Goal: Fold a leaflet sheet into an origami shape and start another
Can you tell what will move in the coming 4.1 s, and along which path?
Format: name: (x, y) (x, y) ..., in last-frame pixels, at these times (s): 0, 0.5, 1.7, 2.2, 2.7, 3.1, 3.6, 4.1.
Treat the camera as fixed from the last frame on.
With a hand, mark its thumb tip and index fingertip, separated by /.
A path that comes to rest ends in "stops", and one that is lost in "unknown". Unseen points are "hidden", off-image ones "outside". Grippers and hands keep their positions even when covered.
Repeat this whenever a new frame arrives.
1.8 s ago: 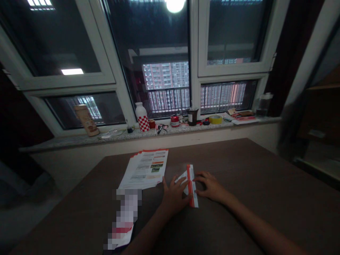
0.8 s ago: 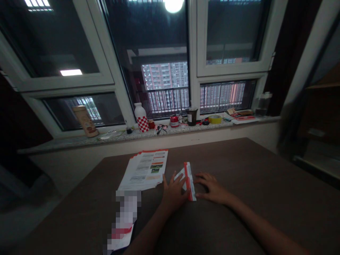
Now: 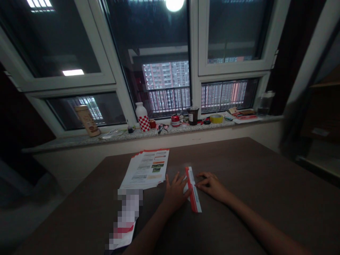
folded red and white leaflet: (191, 188) (194, 200) (194, 201) (195, 200) (193, 199) (193, 198) (192, 188) (190, 185)
left hand: (191, 190)/(190, 178) (192, 194)/(191, 187) (191, 194)/(190, 182) (192, 193)/(190, 181) (191, 190)/(190, 180) (192, 196)/(192, 187) (191, 190)/(191, 179) (192, 190)/(192, 182)
right hand: (197, 186)/(196, 187) (199, 194)/(198, 193) (197, 182)/(192, 175) (196, 183)/(191, 177) (197, 192)/(193, 180) (197, 190)/(192, 180) (197, 189)/(194, 177) (197, 193)/(194, 180)

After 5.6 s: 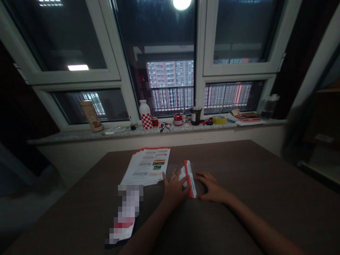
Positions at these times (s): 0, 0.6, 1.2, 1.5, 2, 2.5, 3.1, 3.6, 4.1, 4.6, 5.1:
folded red and white leaflet: (188, 178) (190, 182) (190, 181) (190, 180) (192, 175) (192, 177) (193, 179) (192, 179) (194, 179) (197, 181) (197, 180)
left hand: (189, 186)/(189, 176) (191, 190)/(188, 176) (192, 194)/(189, 174) (191, 192)/(188, 174) (191, 187)/(193, 177) (192, 185)/(193, 176) (193, 186)/(193, 177) (193, 186)/(193, 177) (192, 185)/(193, 174) (194, 191)/(190, 172) (190, 188)/(189, 171)
right hand: (199, 199)/(193, 179) (196, 190)/(193, 176) (197, 188)/(194, 177) (197, 186)/(194, 176) (197, 179)/(194, 172) (196, 181)/(193, 176) (195, 180)/(194, 177) (195, 180)/(194, 176) (197, 179)/(196, 173) (202, 177)/(202, 172) (202, 176)/(200, 177)

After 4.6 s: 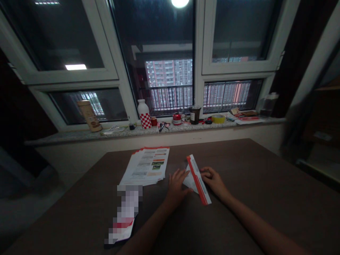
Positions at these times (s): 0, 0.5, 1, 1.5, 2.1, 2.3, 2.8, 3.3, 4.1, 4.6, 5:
left hand: (193, 191)/(189, 172) (189, 188)/(188, 171) (189, 187)/(187, 171) (189, 186)/(187, 170) (189, 181)/(185, 170) (192, 181)/(187, 169) (182, 176)/(183, 173) (181, 177)/(182, 175) (179, 177)/(182, 176) (181, 177)/(180, 175) (180, 176)/(179, 172)

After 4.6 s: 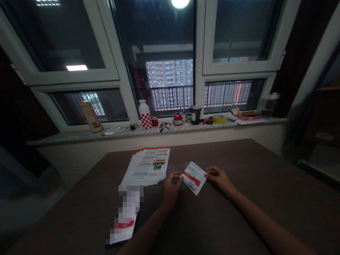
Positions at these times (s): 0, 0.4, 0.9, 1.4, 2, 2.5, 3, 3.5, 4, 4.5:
folded red and white leaflet: (194, 178) (193, 178) (194, 176) (194, 177) (194, 182) (194, 184) (194, 181) (195, 182) stops
left hand: (182, 177)/(181, 175) (181, 176)/(180, 172) (181, 175)/(182, 174) (180, 174)/(182, 175) (183, 177)/(183, 178) (182, 179)/(183, 181) (182, 177)/(183, 179) (181, 180)/(182, 183) (183, 181)/(184, 177) (195, 191)/(195, 186)
right hand: (204, 175)/(204, 172) (205, 172)/(201, 174) (206, 173)/(203, 174) (205, 174)/(204, 176) (203, 175)/(203, 178) (203, 176)/(204, 179) (203, 174)/(203, 178) (203, 174)/(204, 178) (203, 176)/(202, 178) (201, 181)/(200, 179)

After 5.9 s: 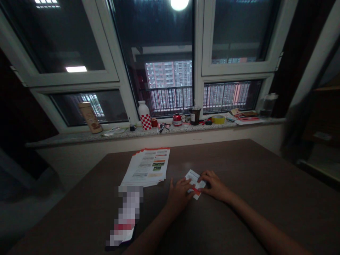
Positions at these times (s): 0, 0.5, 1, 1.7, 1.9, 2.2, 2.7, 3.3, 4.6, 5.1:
folded red and white leaflet: (194, 184) (194, 186) (194, 187) (193, 190) stops
left hand: (195, 194)/(196, 187) (193, 192)/(195, 187) (194, 192)/(192, 178) (190, 186)/(189, 178) (191, 186)/(189, 176) stops
right hand: (199, 191)/(199, 183) (199, 193)/(199, 186) (200, 194)/(199, 186) (198, 193)/(200, 190) (199, 193)/(200, 190) (199, 192)/(199, 189) (198, 186)/(188, 175) (197, 185)/(189, 177) (202, 187)/(208, 188) (201, 185)/(195, 181)

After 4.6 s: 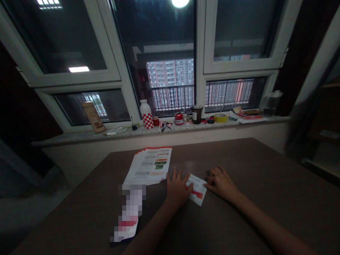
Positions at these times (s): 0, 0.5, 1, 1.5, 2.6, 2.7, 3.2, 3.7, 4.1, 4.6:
left hand: (193, 184)/(190, 173) (192, 183)/(191, 173) (191, 181)/(191, 174) (191, 182)/(191, 174) (189, 187)/(188, 183) (190, 187)/(188, 184) (190, 187)/(190, 177) (190, 187)/(191, 180) (189, 189)/(189, 182) (188, 188)/(186, 186)
right hand: (205, 185)/(210, 187) (203, 183)/(198, 179) (196, 193)/(192, 181) (197, 196)/(191, 180) unknown

